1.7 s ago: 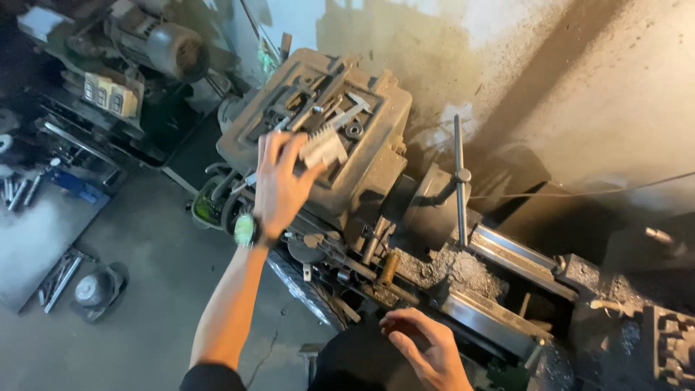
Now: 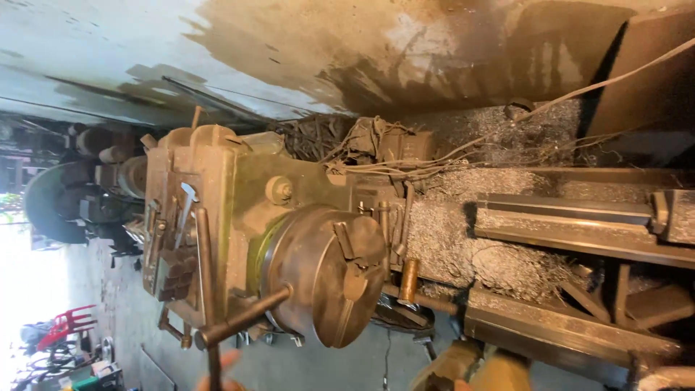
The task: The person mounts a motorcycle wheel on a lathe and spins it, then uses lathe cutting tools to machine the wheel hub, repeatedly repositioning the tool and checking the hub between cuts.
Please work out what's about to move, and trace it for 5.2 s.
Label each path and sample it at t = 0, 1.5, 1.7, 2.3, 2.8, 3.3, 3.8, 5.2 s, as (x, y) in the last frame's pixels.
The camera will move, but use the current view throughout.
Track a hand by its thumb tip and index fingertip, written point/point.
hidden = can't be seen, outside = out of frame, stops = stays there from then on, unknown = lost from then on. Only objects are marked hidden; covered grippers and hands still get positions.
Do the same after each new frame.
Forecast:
T-handle chuck key: hidden (205, 290) (214, 328) (221, 321) (220, 308) (236, 296) hidden (214, 314)
stepped steel chuck jaw: (438, 384) (459, 335) (462, 337) (446, 310) (357, 189) (316, 202) hidden (336, 217)
stepped steel chuck jaw: (174, 264) (174, 264) (174, 264) (174, 264) (174, 264) (174, 264) (174, 264) outside
right hand: (413, 363)/(427, 343) (443, 340)/(458, 325) (441, 342)/(455, 325) (431, 317)/(445, 305) (353, 200)/(366, 149) (332, 213)/(317, 174) (351, 207)/(335, 173) outside

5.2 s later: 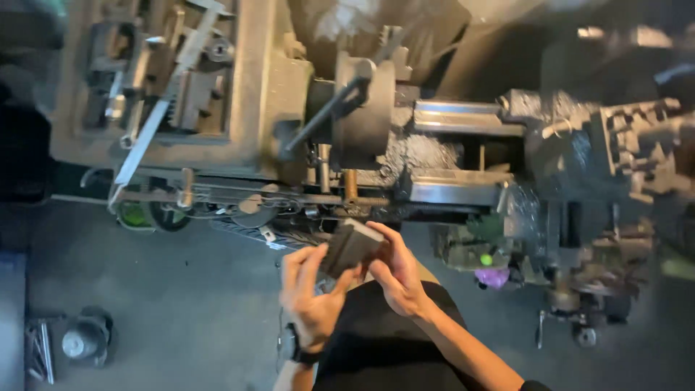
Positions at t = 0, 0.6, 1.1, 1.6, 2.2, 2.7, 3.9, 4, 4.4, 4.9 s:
T-handle chuck key: (353, 92) (353, 92) (353, 92) (353, 92) (353, 92) (353, 92) (356, 74) (370, 67) (371, 68) (407, 73)
stepped steel chuck jaw: (350, 248) (381, 177) (382, 169) (385, 165) stops
stepped steel chuck jaw: (195, 100) (195, 100) (195, 100) (195, 100) (190, 110) (460, 230) (372, 142) stops
left hand: (349, 267)/(321, 244) (334, 182)/(295, 143) (416, 53)/outside (185, 68)/(154, 45) (203, 127)/(160, 108) (461, 252)/(463, 202) (324, 97)/(329, 67) (343, 35)/outside (374, 46)/outside (409, 91)/outside
right hand: (371, 264)/(371, 228) (395, 164)/(387, 165) (396, 155)/(391, 156) (398, 155)/(396, 153) (426, 226)/(426, 212) (438, 246)/(467, 195) (383, 140)/(365, 139) stops

